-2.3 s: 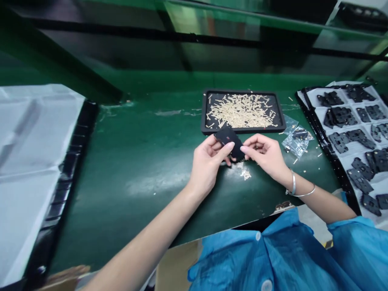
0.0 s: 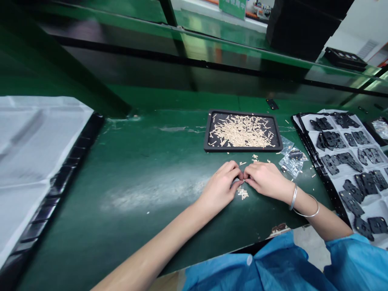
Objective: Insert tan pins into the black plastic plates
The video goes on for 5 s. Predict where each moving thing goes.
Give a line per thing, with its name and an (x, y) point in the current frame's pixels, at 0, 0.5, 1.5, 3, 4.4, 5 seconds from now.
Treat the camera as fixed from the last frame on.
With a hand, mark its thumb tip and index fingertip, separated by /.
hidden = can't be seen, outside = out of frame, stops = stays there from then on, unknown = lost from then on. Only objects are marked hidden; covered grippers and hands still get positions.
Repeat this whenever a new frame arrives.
small amber strip component: hidden (246, 175) (245, 174) (240, 168) stops
left hand: (240, 178)/(241, 182) (238, 180)/(243, 179) (245, 178)/(243, 184) (242, 170)/(238, 176) (243, 174)/(243, 180) (245, 173)/(242, 176)
right hand: (246, 178)/(247, 180) (252, 178)/(251, 182) (244, 173)/(246, 176) (261, 143)/(254, 144) (254, 156)/(250, 160) (280, 138)/(278, 139)

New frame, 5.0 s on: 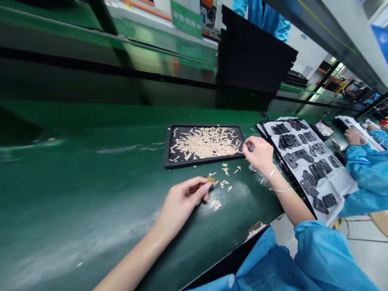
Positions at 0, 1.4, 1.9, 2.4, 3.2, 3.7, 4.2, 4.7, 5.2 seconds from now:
small amber strip component: (211, 179) (211, 180) hidden hidden (205, 177) (207, 178) (205, 176) (101, 152) (188, 170)
stack of black plastic plates: (314, 181) (314, 181) (317, 188) (320, 177) (308, 174) (316, 167) (322, 164) (203, 179) (109, 234)
right hand: (247, 145)/(245, 146) (343, 190)/(341, 186) (324, 206)/(325, 193) (335, 192)/(330, 183) (310, 180)/(306, 169) (314, 169)/(318, 163) (322, 168)/(322, 161) (200, 180)/(200, 172) (217, 171)/(211, 169)

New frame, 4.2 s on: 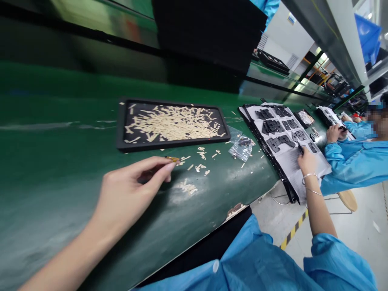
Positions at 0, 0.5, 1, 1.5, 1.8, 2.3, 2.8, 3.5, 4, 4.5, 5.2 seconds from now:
small amber strip component: (173, 159) outside (146, 149) (182, 171) (186, 179) (193, 174) (199, 167) (196, 168) (192, 169) (188, 175) (189, 175)
stack of black plastic plates: (301, 150) (163, 167) (16, 239) stops
black plastic plate: hidden hidden hidden (105, 172) (105, 172) (105, 172) (99, 171) (104, 175) (167, 164) (163, 166) (165, 167)
left hand: (175, 167)/(175, 169) (24, 130)/(24, 130) (150, 153)/(155, 158) (182, 167)/(178, 185) (186, 172)/(181, 190) (198, 179)/(188, 179) (132, 171)/(105, 164) (123, 177)/(99, 174) (180, 160)/(173, 159) (174, 164)/(156, 166) (179, 166)/(161, 167)
right hand: (301, 154)/(302, 147) (167, 164)/(168, 156) (190, 155)/(182, 152) (193, 171)/(190, 172) (193, 178)/(189, 183) (194, 176)/(198, 178) (194, 168)/(201, 169) (192, 170)/(201, 171) (193, 171)/(198, 172) (192, 176)/(194, 178) (191, 176)/(196, 181)

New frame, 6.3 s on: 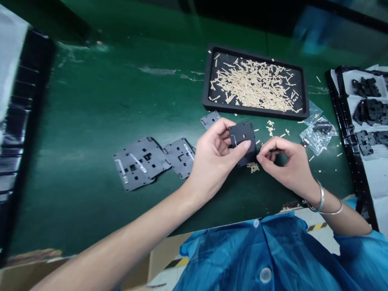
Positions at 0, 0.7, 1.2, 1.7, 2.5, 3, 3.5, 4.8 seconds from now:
left hand: (259, 143)/(239, 137) (256, 142)/(237, 135) stops
right hand: (260, 157)/(263, 164) (257, 155)/(262, 158) (254, 155)/(262, 157) (254, 156)/(262, 158) (256, 154)/(262, 157) (247, 159)/(259, 151) (259, 148)/(261, 151) (255, 152)/(263, 154)

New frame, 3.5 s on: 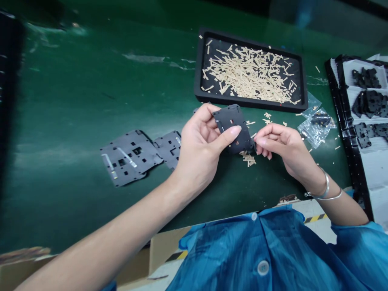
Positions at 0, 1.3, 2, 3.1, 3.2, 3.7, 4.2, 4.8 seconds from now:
black plastic plate: (233, 129) (243, 129) (257, 128) (240, 139) (244, 138) (251, 126) (252, 129) (252, 130)
left hand: (249, 128)/(227, 121) (252, 132)/(229, 124) (263, 139)/(249, 119) (249, 122)/(233, 123) (249, 124)/(233, 124) (251, 129)/(232, 122) (250, 129)/(233, 125) (245, 131)/(237, 126)
right hand: (255, 140)/(257, 143) (251, 144)/(259, 146) (247, 156)/(259, 155) (246, 148)/(256, 150) (247, 145)/(257, 149) (270, 126)/(270, 136) (264, 133)/(265, 139) (252, 144)/(259, 150)

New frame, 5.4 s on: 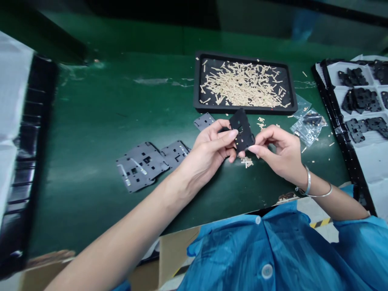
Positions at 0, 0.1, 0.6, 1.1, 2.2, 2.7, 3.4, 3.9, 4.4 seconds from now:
black plastic plate: (242, 131) (243, 129) (232, 120) (234, 101) (278, 10) stops
small amber strip component: hidden hidden hidden hidden hidden hidden (243, 135) (241, 133) (248, 142)
left hand: (246, 135)/(236, 129) (248, 135)/(238, 126) (239, 125)/(246, 119) (235, 126)/(237, 114) (222, 122)/(222, 120) (221, 122)/(222, 120) (223, 121)/(224, 120) (236, 129)/(236, 126) (248, 141)/(245, 146)
right hand: (246, 146)/(256, 152) (247, 149)/(253, 157) (256, 139)/(257, 146) (255, 114)/(260, 115) (244, 151)/(243, 154) (250, 149)/(250, 153) (250, 141)/(249, 144) (246, 135)/(249, 138) (248, 144)/(252, 149)

